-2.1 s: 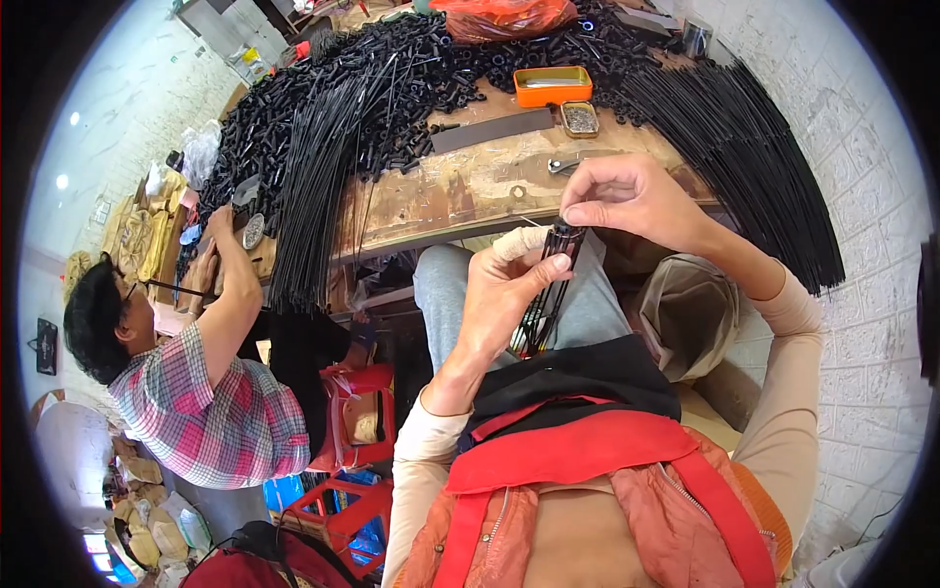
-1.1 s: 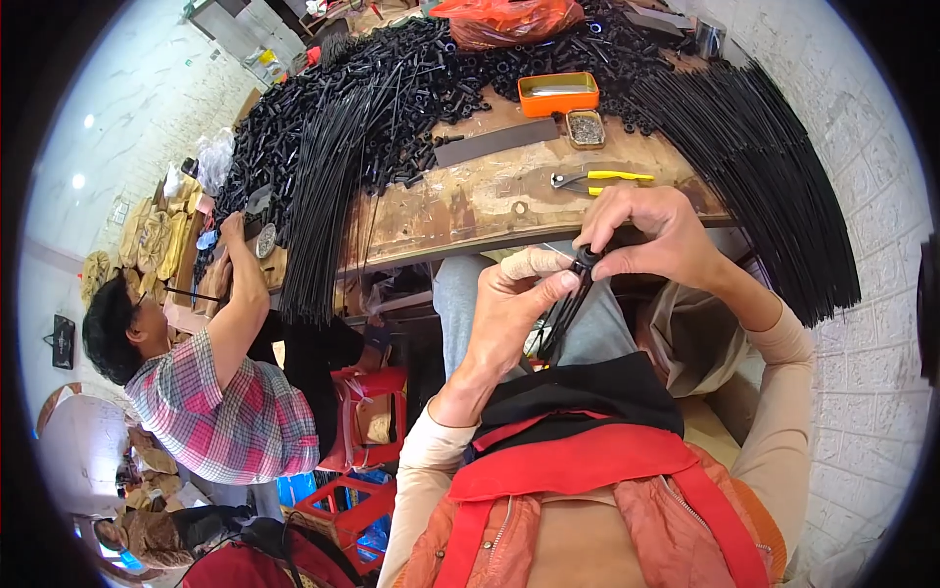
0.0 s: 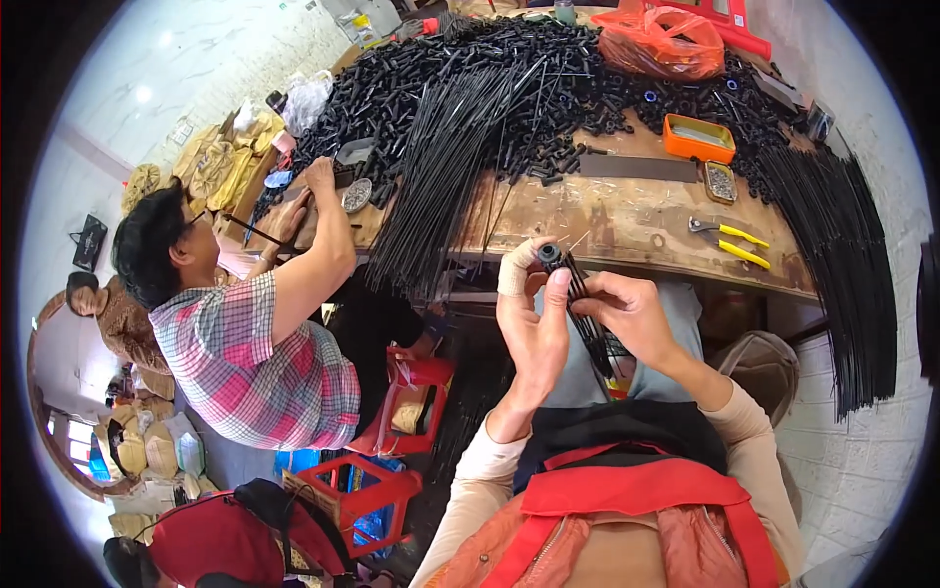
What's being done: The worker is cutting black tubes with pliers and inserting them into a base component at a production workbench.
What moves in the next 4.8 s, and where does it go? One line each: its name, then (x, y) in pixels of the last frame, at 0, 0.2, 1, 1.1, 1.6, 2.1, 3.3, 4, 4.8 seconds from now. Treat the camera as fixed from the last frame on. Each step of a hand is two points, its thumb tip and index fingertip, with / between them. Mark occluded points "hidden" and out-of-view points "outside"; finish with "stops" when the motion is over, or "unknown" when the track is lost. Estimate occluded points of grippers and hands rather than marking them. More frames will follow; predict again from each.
black umbrella rib assembly with hub: (579, 304) (573, 309) (613, 320) (626, 323) (688, 309) (645, 328) (674, 344) (657, 355) (626, 359)
yellow-handled cutting pliers: (727, 238) (727, 238) (727, 238) (727, 238) (727, 238) (705, 290) (745, 332) (710, 362) (672, 362)
left hand: (565, 271)/(548, 244) (566, 272)/(542, 245) (614, 262)/(617, 241) (632, 261)/(632, 239) (691, 273)/(686, 263) (661, 297)/(659, 270) (677, 337)/(695, 298) (671, 339)/(686, 312) (632, 343)/(645, 311)
right hand: (579, 308)/(574, 298) (573, 311)/(570, 299) (609, 325)/(612, 328) (618, 325)/(621, 328) (729, 259)/(739, 227) (697, 312)/(683, 289) (732, 359)/(742, 318) (701, 401)/(693, 371) (671, 382)/(679, 374)

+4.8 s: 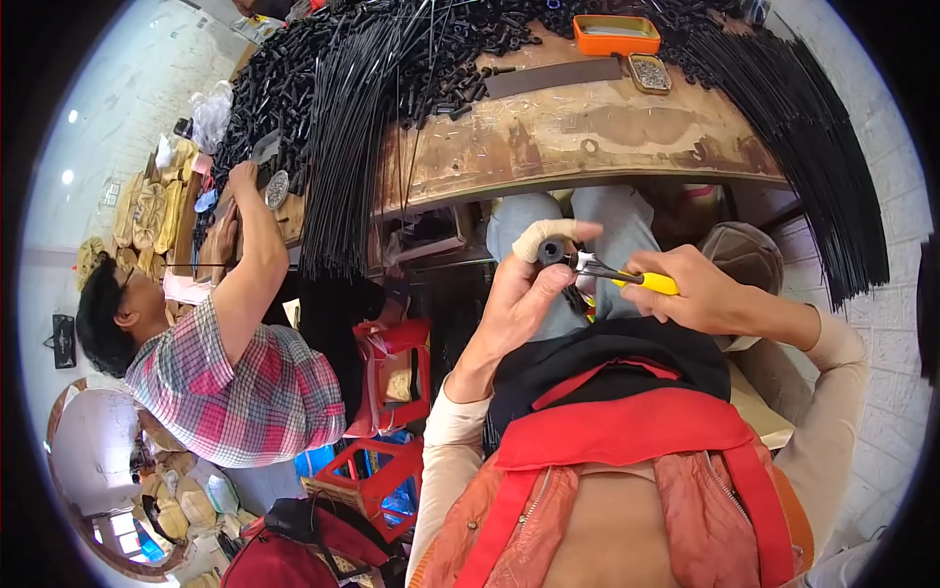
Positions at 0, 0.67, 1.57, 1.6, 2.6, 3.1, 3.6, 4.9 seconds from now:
black umbrella rib assembly with hub: (567, 285) (583, 275) (590, 204) (591, 208) (597, 244) stops
yellow-handled cutting pliers: (624, 276) (649, 275) (631, 84) (631, 84) (699, 149) (682, 151) (666, 169) (657, 237)
left hand: (567, 267)/(579, 226) (587, 267)/(587, 252) (594, 172)/(607, 164) (595, 175)/(607, 168) (588, 198)/(616, 168) (569, 195)/(603, 168) (571, 197)/(605, 166) (581, 200)/(611, 206)
right hand: (630, 299)/(640, 286) (648, 297)/(665, 317) (658, 83)/(652, 78) (658, 84)/(651, 78) (635, 200)/(638, 184) (632, 196)/(626, 185) (622, 204)/(611, 196) (668, 260)/(660, 243)

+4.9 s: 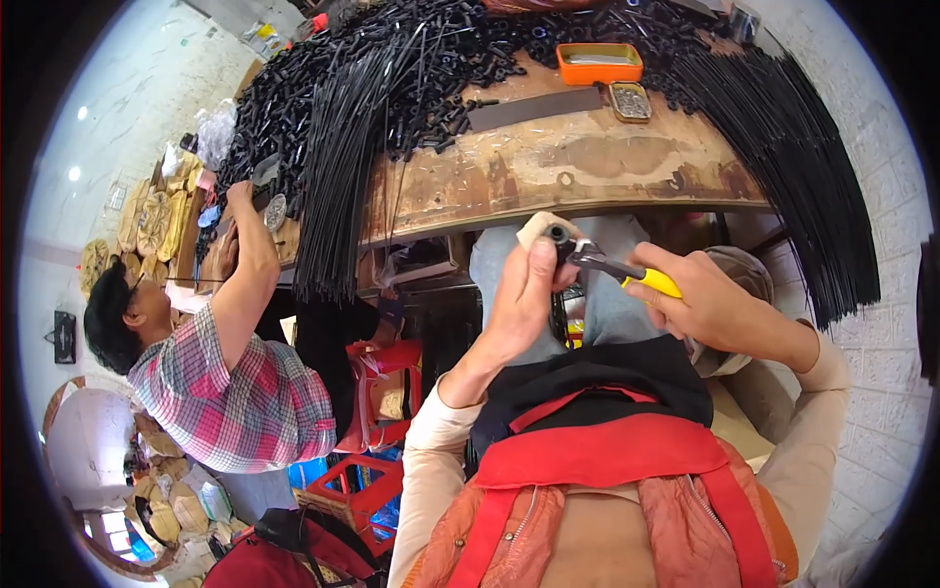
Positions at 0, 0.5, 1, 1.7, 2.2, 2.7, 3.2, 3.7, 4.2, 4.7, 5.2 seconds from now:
black umbrella rib assembly with hub: (560, 282) (567, 293) (583, 301) hidden hidden hidden hidden hidden hidden hidden hidden
yellow-handled cutting pliers: (624, 272) (648, 283) (665, 295) (680, 139) (704, 161) stops
bunch of thin black umbrella ribs: hidden hidden hidden hidden hidden hidden (777, 136) (773, 7) outside (486, 95) (506, 68)
left hand: (545, 239)/(581, 241) (550, 250)/(586, 256) (583, 269)/(618, 269) (455, 304)/(462, 305) (457, 362)/(457, 353) (582, 299)/(602, 270) (638, 325)/(654, 301) (603, 319)/(615, 292) (532, 110)/(562, 99) (485, 127)/(515, 136) (514, 101)/(538, 116)
right hand: (634, 295)/(629, 277) (648, 298)/(649, 303) (669, 319)/(660, 302) (697, 149)/(696, 131) (700, 172)/(703, 158) (758, 179)/(766, 174) (767, 144)/(774, 155) (739, 1)/(757, 21) outside (465, 14)/(485, 56) (506, 16)/(508, 32)

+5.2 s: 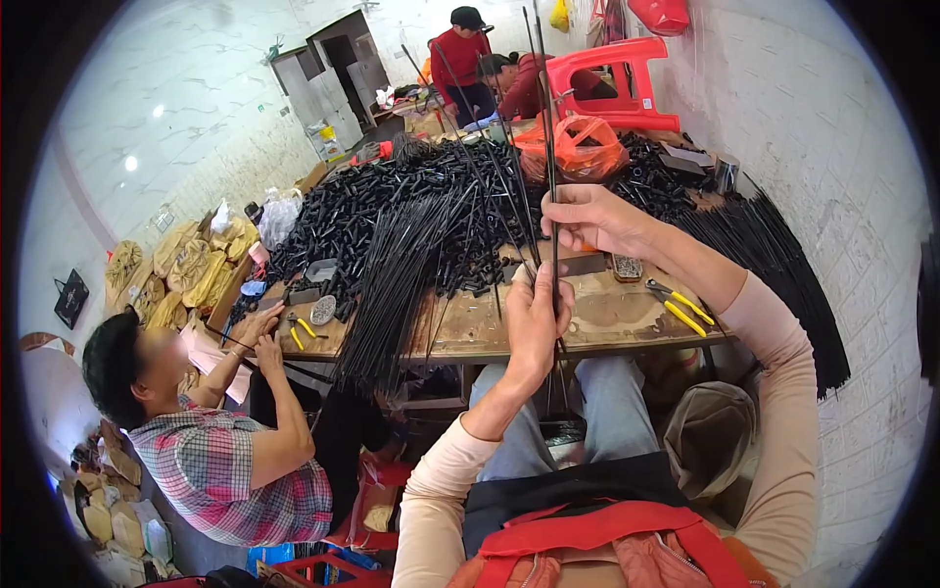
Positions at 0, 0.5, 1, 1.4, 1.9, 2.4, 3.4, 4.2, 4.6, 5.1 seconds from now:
bunch of thin black umbrella ribs: (540, 243) (547, 252) (529, 268) (533, 264) (513, 274) (508, 285) (583, 306) (570, 332) (558, 319) (564, 306)
left hand: (543, 267)/(557, 278) (534, 270)/(547, 263) (523, 294)/(545, 298) (533, 306)/(549, 307) (515, 293)/(530, 298) (511, 291)/(525, 293) (577, 319)/(600, 321) (528, 296)/(569, 302) (521, 308)/(527, 296) (557, 323)/(561, 306)
right hand: (546, 207)/(545, 217) (549, 216)/(550, 230) (550, 131)/(537, 162) (535, 163)/(548, 178) (633, 74)/(626, 88) (612, 117)/(608, 128) (576, 247)/(545, 245) (567, 379)/(554, 374) (554, 355)/(544, 349) (569, 350)/(558, 335)

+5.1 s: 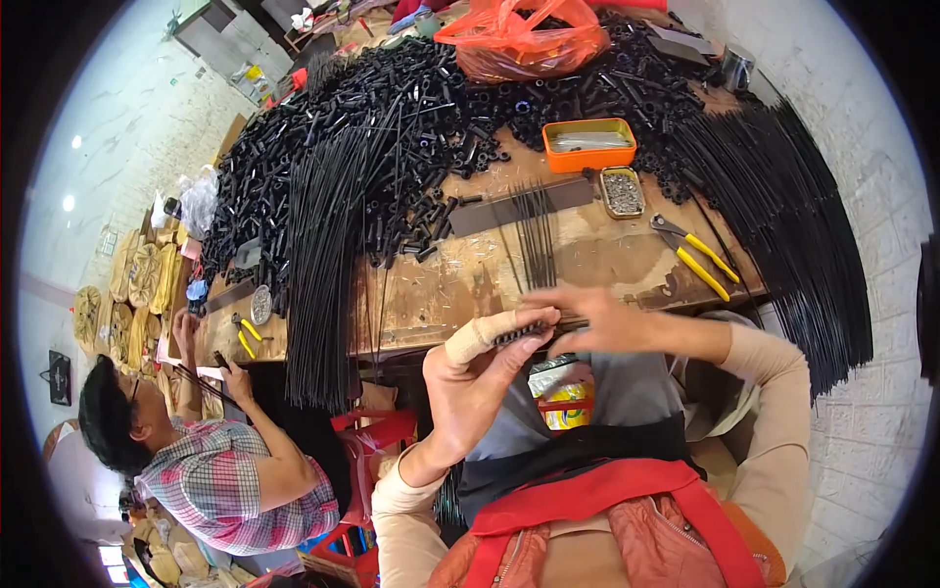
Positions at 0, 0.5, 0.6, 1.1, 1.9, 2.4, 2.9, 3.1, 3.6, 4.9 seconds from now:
bunch of thin black umbrella ribs: (538, 287) (535, 266) (538, 266) (533, 305) (528, 315) (528, 315) (523, 314) (525, 316) (534, 291) (539, 287)
thin silver wire: hidden hidden hidden (561, 249) (551, 261) (549, 266) (544, 260) (531, 263) (530, 258) (565, 391)
left hand: (527, 343)/(532, 314) (543, 345)/(549, 309) (543, 338)/(547, 300) (528, 285)/(528, 246) (520, 282)/(524, 255) (525, 288)/(530, 259) (521, 284)/(527, 256) (518, 285)/(522, 257) (537, 330)/(526, 276) (528, 314)/(562, 269)
right hand: (551, 334)/(534, 312) (594, 140)/(591, 139) (598, 138)/(595, 136) (616, 271)/(565, 241) (620, 289)/(552, 257) (587, 271)/(561, 256) (621, 267)/(584, 245) (614, 261)/(578, 240) (601, 213)/(573, 182) (557, 191)/(540, 183)

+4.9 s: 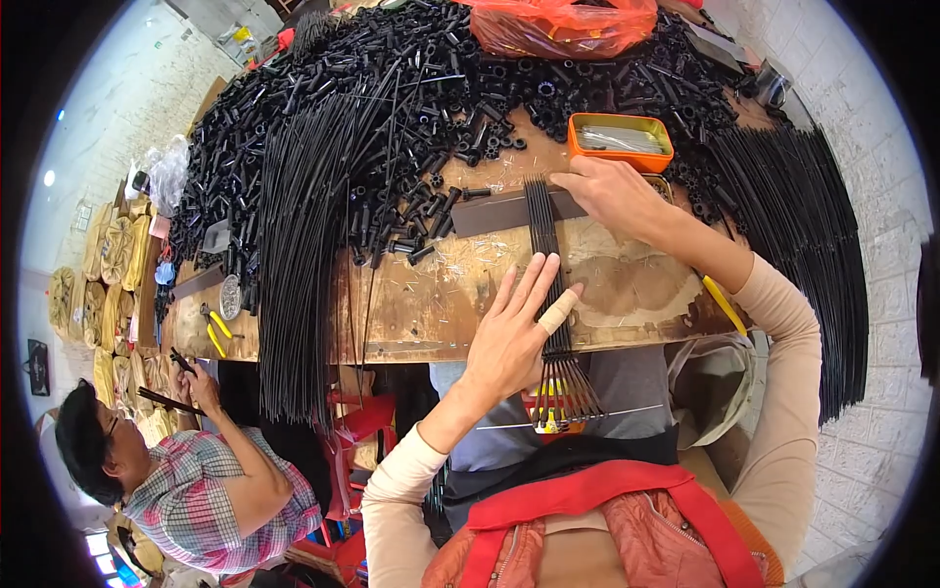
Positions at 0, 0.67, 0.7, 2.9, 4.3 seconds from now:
bunch of thin black umbrella ribs: (552, 301) (553, 301) (552, 301) (552, 278) hidden
thin silver wire: (573, 419) (579, 406) (579, 406) (584, 336) hidden
left hand: (536, 329)/(582, 284) (543, 329)/(585, 283) (543, 329)/(584, 283) (576, 362)/(592, 291) unknown
right hand: (580, 191)/(562, 179) (567, 182)/(559, 176) (565, 181)/(557, 175) (626, 138)/(626, 134) (589, 194)/(571, 185)

